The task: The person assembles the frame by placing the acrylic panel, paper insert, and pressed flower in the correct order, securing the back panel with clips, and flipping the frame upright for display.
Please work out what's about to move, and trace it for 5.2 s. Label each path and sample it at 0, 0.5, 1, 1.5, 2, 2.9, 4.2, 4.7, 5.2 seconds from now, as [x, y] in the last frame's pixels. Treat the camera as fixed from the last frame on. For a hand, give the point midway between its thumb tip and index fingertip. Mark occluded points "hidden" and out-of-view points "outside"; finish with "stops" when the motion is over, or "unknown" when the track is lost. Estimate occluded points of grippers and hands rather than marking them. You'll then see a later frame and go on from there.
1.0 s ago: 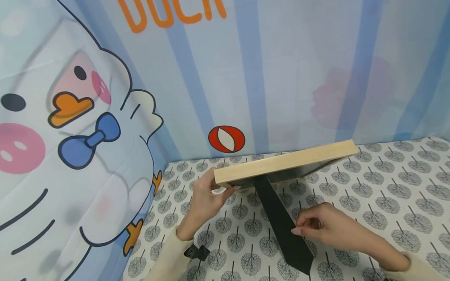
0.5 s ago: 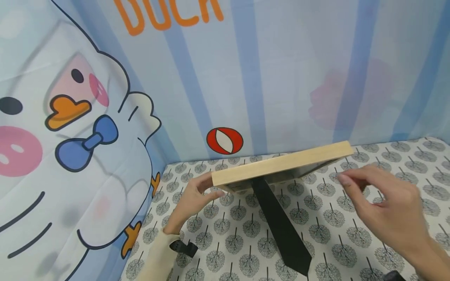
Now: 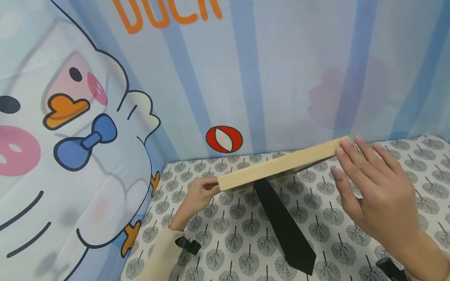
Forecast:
left hand: [228, 182] [236, 195] [238, 201] [240, 208] [260, 223] [247, 192] [233, 190] [235, 183] [233, 191]
right hand: [328, 157] [325, 134] [294, 168] [295, 170] [316, 147] [333, 145] [333, 138] [317, 188] [317, 175]

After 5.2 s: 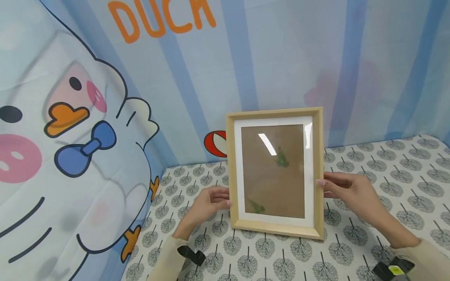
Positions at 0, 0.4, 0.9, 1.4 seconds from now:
left hand: [232, 193] [231, 196] [228, 182] unknown

